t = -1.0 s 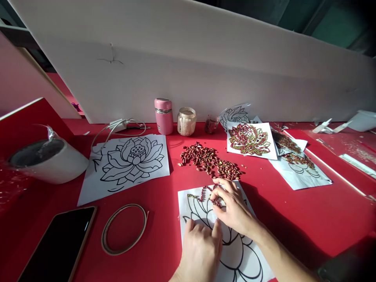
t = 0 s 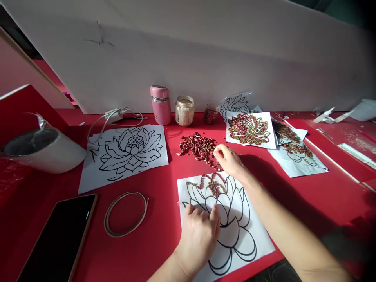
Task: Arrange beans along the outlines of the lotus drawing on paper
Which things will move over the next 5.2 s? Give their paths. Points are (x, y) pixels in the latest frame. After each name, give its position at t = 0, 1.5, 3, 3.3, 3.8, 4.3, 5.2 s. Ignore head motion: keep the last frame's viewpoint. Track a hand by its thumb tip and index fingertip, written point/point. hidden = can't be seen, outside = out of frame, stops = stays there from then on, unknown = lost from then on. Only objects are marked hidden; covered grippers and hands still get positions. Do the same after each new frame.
small red speckled bean: (214, 154) (202, 185) hidden hidden hidden hidden hidden
small red speckled bean: hidden hidden hidden hidden (211, 153) (214, 161) (207, 190)
right hand: (215, 153)/(215, 156) (209, 187)/(205, 190) (213, 171)/(211, 170) (224, 151)/(220, 150) (214, 153)/(212, 156) (217, 161)/(216, 164) (210, 191)/(210, 193)

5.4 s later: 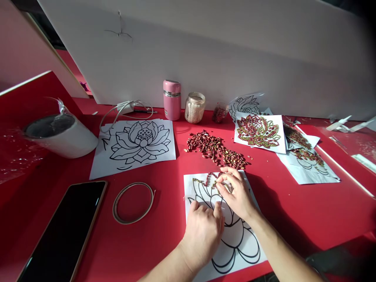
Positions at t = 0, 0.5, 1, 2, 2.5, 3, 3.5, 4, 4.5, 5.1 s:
small red speckled bean: hidden hidden hidden hidden hidden (228, 158) (229, 158) (215, 186) (212, 188) (213, 189)
left hand: (220, 214)/(219, 204) (218, 215)/(218, 213) (220, 214)/(219, 204) (217, 214)/(219, 203) (217, 214)/(219, 201) (217, 215)/(220, 202) (218, 214)/(220, 203) (219, 215)/(220, 207) (218, 214)/(218, 216) (218, 214)/(217, 216)
right hand: (221, 185)/(219, 184) (214, 185)/(213, 181) (219, 178)/(218, 174) (219, 177)/(218, 174) (252, 155)/(250, 153) (230, 158)/(229, 163) (232, 156)/(230, 160) (218, 187)/(217, 189) (216, 190)/(215, 192) (221, 183)/(222, 183)

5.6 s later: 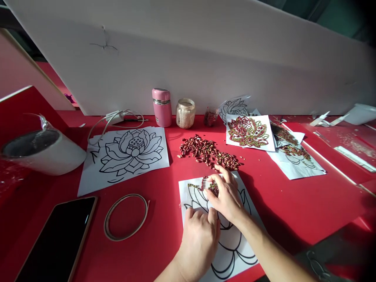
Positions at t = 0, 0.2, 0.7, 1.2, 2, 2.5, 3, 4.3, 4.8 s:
small red speckled bean: hidden hidden (221, 161) (221, 161) (208, 194) (209, 193) hidden hidden hidden
left hand: (214, 219)/(215, 219) (214, 218)/(215, 220) (213, 218)/(214, 214) (215, 218)/(214, 210) (214, 218)/(215, 220) (214, 217)/(214, 216) (213, 219)/(214, 220) (213, 219)/(216, 205) (215, 222)/(217, 208)
right hand: (209, 189)/(209, 183) (208, 190)/(208, 183) (224, 161)/(222, 164) (223, 159)/(223, 162) (212, 195)/(211, 198) (216, 189)/(215, 189) (209, 192)/(209, 183) (234, 163)/(234, 166) (235, 160)/(234, 163)

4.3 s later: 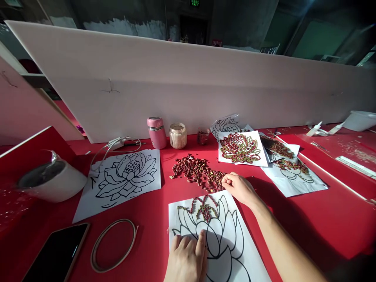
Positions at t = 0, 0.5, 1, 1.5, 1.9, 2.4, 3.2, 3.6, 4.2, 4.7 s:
small red speckled bean: (222, 183) (223, 181) (206, 204) (197, 223) (199, 220) hidden hidden hidden hidden hidden
small red speckled bean: hidden hidden hidden hidden hidden hidden (222, 185) (223, 184) (226, 182) (202, 218)
right hand: (224, 183)/(225, 186) (225, 180)/(225, 182) (209, 206)/(208, 207) (201, 222)/(200, 225) (203, 219)/(203, 218) (199, 218)/(197, 205) (225, 185)/(224, 186) (226, 184)/(225, 186) (228, 181)/(227, 183) (206, 218)/(205, 221)

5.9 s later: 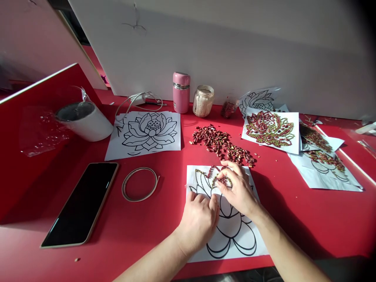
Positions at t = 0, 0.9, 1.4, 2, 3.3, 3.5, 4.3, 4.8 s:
small red speckled bean: hidden hidden hidden hidden (239, 155) (239, 156) (241, 156) (218, 182)
left hand: (217, 206)/(217, 198) (216, 207)/(214, 206) (216, 207)/(215, 198) (216, 207)/(215, 204) (216, 205)/(219, 196) stops
right hand: (220, 182)/(221, 179) (218, 184)/(217, 187) (223, 179)/(223, 178) (215, 183)/(213, 178) (241, 156)/(240, 156) (242, 157)/(240, 158) (244, 156)/(243, 159) (222, 183)/(220, 185)

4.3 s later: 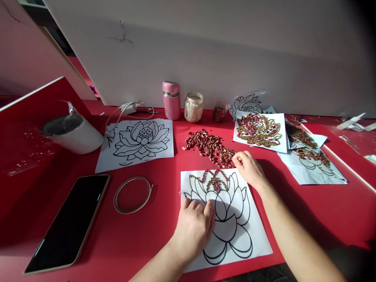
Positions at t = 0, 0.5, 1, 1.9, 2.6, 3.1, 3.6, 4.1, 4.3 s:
small red speckled bean: (233, 159) (212, 188) (207, 192) hidden hidden hidden hidden hidden hidden
small red speckled bean: hidden hidden hidden (240, 165) (206, 190) (210, 189) (208, 191) (212, 187) (206, 188)
right hand: (236, 159)/(235, 162) (215, 188)/(213, 190) (212, 192)/(211, 194) (244, 168)/(243, 166) (212, 189)/(210, 193) (214, 190)/(213, 192) (212, 191)/(211, 194) (217, 188)/(214, 187) (211, 190)/(210, 188)

